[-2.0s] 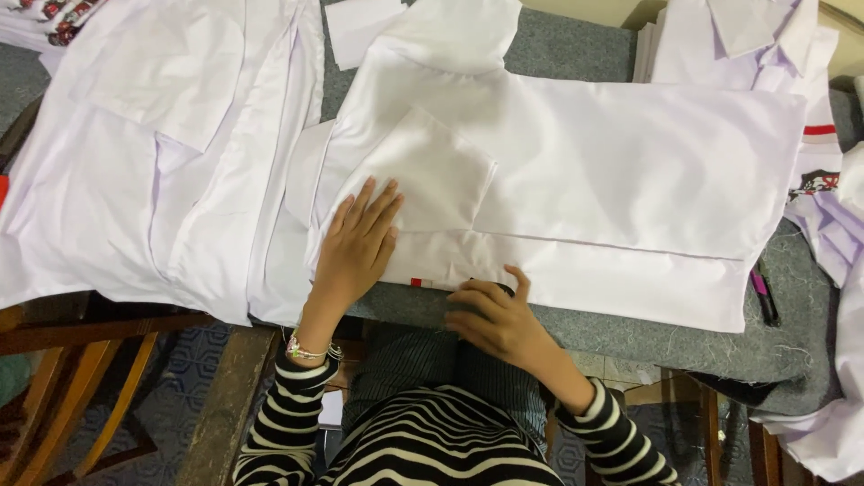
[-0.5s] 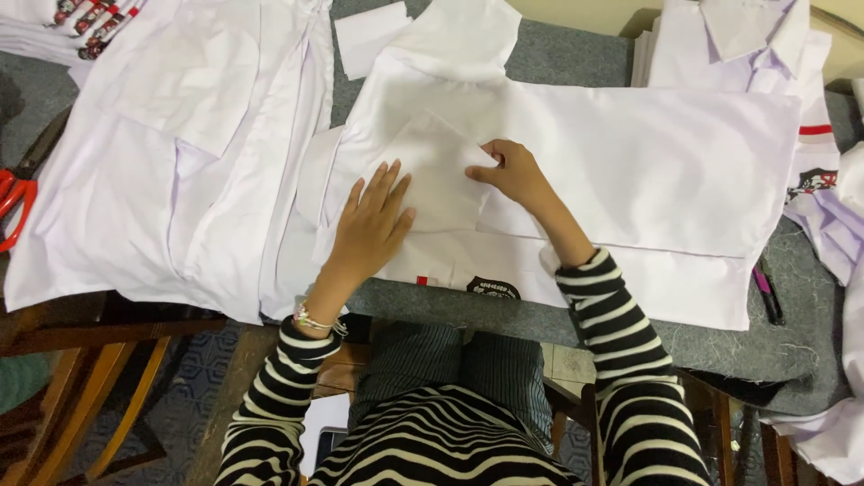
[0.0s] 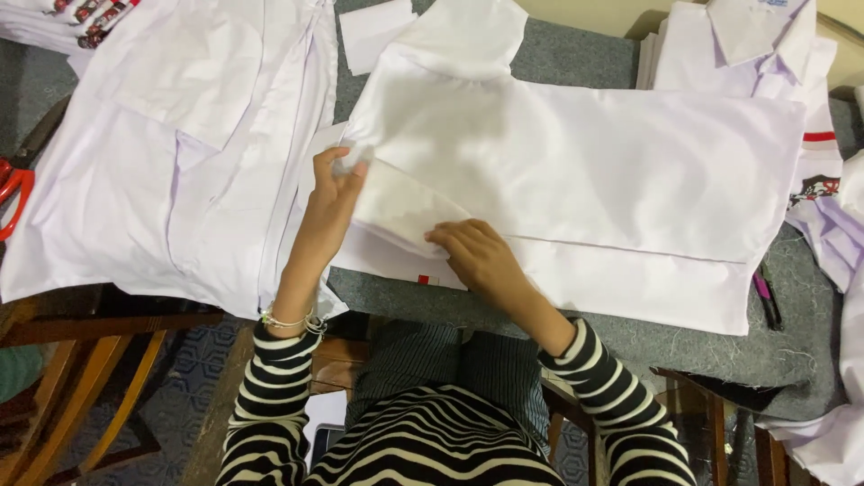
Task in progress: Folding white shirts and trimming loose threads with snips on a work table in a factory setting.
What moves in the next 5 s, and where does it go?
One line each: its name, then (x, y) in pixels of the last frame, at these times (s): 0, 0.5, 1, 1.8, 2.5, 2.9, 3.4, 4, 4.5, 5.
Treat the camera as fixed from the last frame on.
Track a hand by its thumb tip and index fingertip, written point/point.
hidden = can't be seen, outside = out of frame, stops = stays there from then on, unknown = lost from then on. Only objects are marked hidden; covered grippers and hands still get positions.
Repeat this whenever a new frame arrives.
left hand: (360, 171)/(350, 155) (367, 213)/(376, 184) (411, 215)/(412, 182) (418, 221)/(407, 177) (415, 221)/(405, 178) (418, 221)/(406, 178) (416, 220)/(404, 177) (416, 220)/(409, 176) (306, 240)/(307, 219) (325, 242)/(318, 253)
right hand: (445, 249)/(427, 238) (470, 266)/(432, 252) (442, 252)/(419, 222) (431, 249)/(437, 210) (485, 277)/(487, 238) (553, 282)/(544, 246) (641, 274)/(639, 236) (716, 265)/(748, 230) (751, 309)/(770, 298) (736, 294)/(745, 314)

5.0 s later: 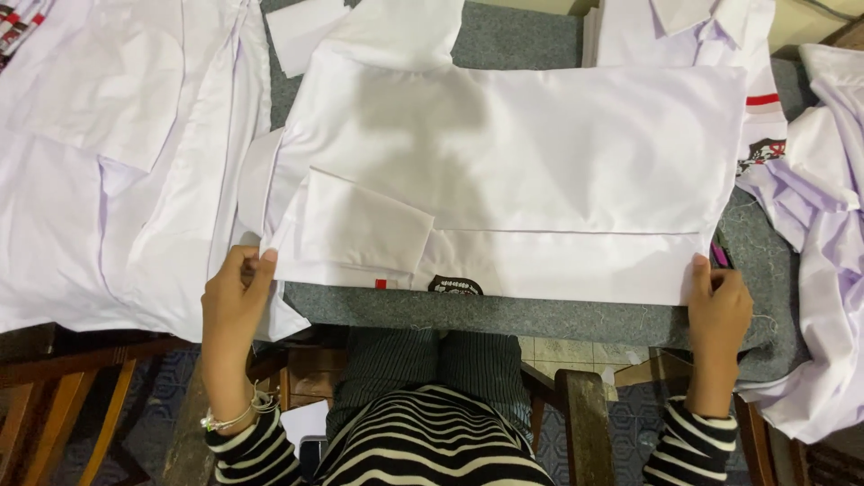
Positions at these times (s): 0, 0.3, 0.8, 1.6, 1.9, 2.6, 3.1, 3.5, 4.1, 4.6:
white short-sleeved shirt: (491, 181) (485, 186) (491, 192) (487, 191) (489, 190) (476, 215) (480, 217) (473, 220) (464, 221) (464, 216)
left hand: (272, 254)/(269, 266) (260, 256)/(257, 265) (274, 213)/(254, 194) (317, 46)/(308, 65) (310, 49)/(313, 55) (295, 121)/(293, 134) (302, 160)/(300, 152) (315, 122)/(321, 108) (505, 133)/(483, 140) (504, 144)/(489, 128)
right hand: (698, 263)/(709, 281) (709, 274)/(719, 282) (721, 235)/(728, 231) (732, 81)/(725, 107) (746, 78)/(731, 101) (715, 196)/(717, 173) (689, 217)/(692, 194) (692, 210)/(721, 188) (704, 165)/(715, 177) (692, 158)/(721, 166)

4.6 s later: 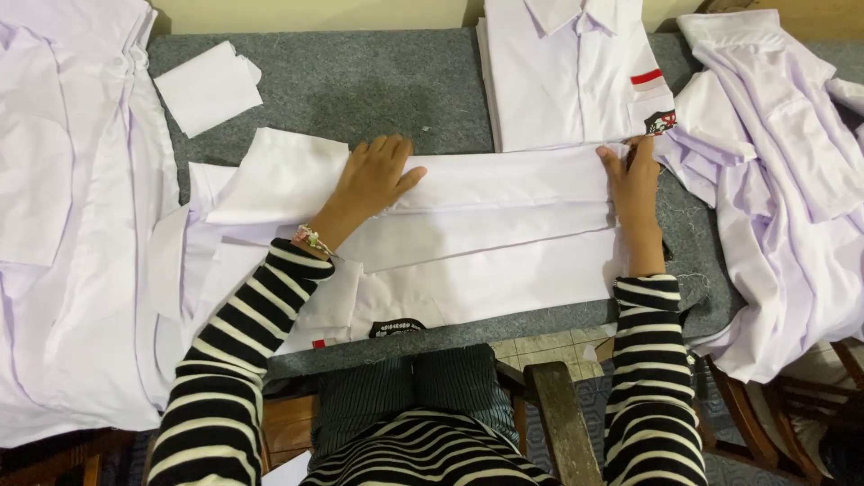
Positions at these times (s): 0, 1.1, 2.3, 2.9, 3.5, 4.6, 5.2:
white short-sleeved shirt: (402, 243) (405, 246) (403, 250) (390, 257) (386, 261) (389, 254) (389, 252)
left hand: (423, 168)/(407, 154) (443, 188)/(442, 175) (361, 157)/(366, 139) (227, 139)/(237, 121) (245, 194)/(238, 164) (207, 170)/(202, 190) (194, 168)/(188, 174)
right hand: (601, 147)/(629, 149) (597, 182)/(600, 167) (412, 196)/(410, 173) (335, 207)/(337, 168) (336, 224)/(343, 198) (314, 233)/(299, 213) (315, 247)/(301, 216)

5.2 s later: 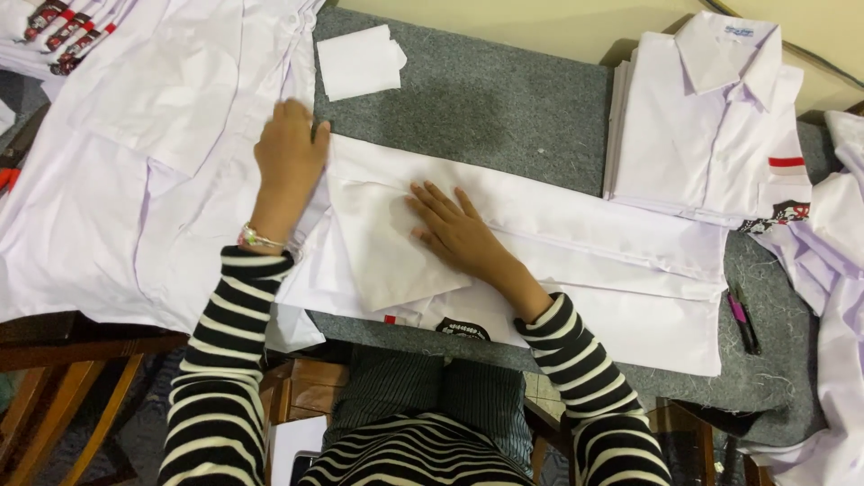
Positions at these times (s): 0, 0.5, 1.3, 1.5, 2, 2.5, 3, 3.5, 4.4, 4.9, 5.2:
left hand: (329, 129)/(321, 133) (397, 207)/(370, 153) (400, 210)/(370, 153) (399, 210)/(368, 153) (398, 209)/(370, 152) (400, 208)/(370, 151) (400, 208)/(370, 152) (400, 209)/(370, 153) (399, 207)/(370, 153) (397, 198)/(374, 151) (382, 206)/(400, 177)
right hand: (413, 231)/(406, 199) (410, 192)/(402, 170) (544, 222)/(542, 191) (580, 228)/(577, 198) (671, 260)/(669, 233) (637, 259)/(648, 228) (695, 267)/(698, 249) (692, 294)/(686, 292) (646, 290)/(649, 288) (760, 314)/(770, 314) (633, 278)/(632, 262)

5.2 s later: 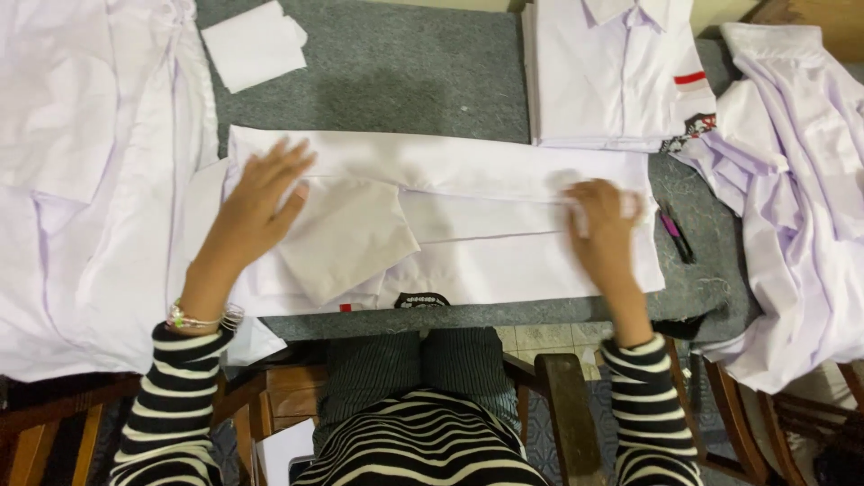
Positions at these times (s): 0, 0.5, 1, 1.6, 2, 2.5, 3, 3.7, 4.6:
white short-sleeved shirt: (429, 220) (429, 220) (429, 220) (429, 220) (429, 220) (429, 220) (429, 220) (435, 227) (448, 226)
left hand: (307, 193)/(319, 159) (321, 161)/(332, 138) (327, 169)/(335, 138) (328, 170)/(335, 134) (328, 171)/(335, 135) (328, 170)/(335, 135) (329, 169)/(336, 136) (316, 157)/(332, 138) (282, 160)/(282, 170)
right hand: (571, 217)/(567, 202) (327, 216)/(310, 204) (351, 279)/(322, 242) (293, 257)/(262, 223) (305, 308)/(263, 252) (318, 331)/(267, 258) (323, 317)/(291, 268) (314, 281)/(311, 277) (388, 170)/(398, 134)

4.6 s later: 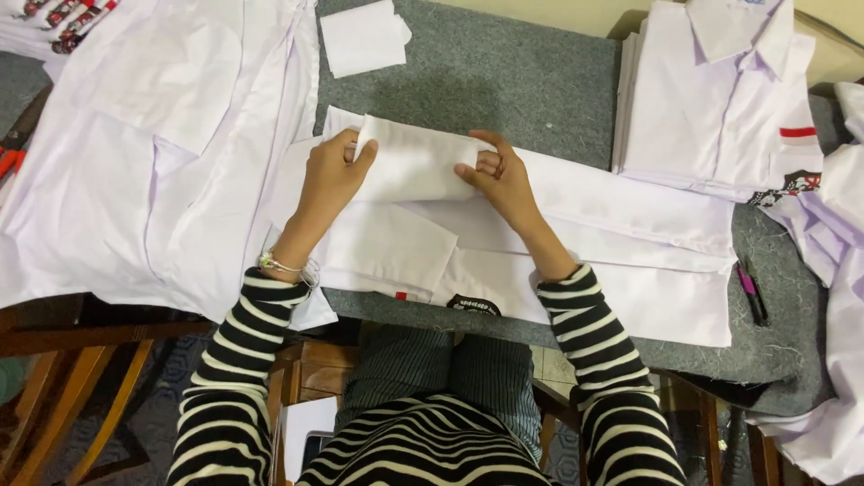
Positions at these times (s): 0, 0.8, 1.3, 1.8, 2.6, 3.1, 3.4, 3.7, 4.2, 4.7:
left hand: (369, 144)/(366, 153) (381, 149)/(375, 133) (406, 188)/(398, 145) stops
right hand: (464, 170)/(478, 138) (463, 159)/(459, 150) (426, 197)/(433, 158) (441, 181)/(439, 175) (415, 156)/(420, 155) (474, 109)/(474, 110) (412, 188)/(405, 155) (450, 148)/(445, 126) (423, 188)/(417, 157) (534, 168)/(527, 169)

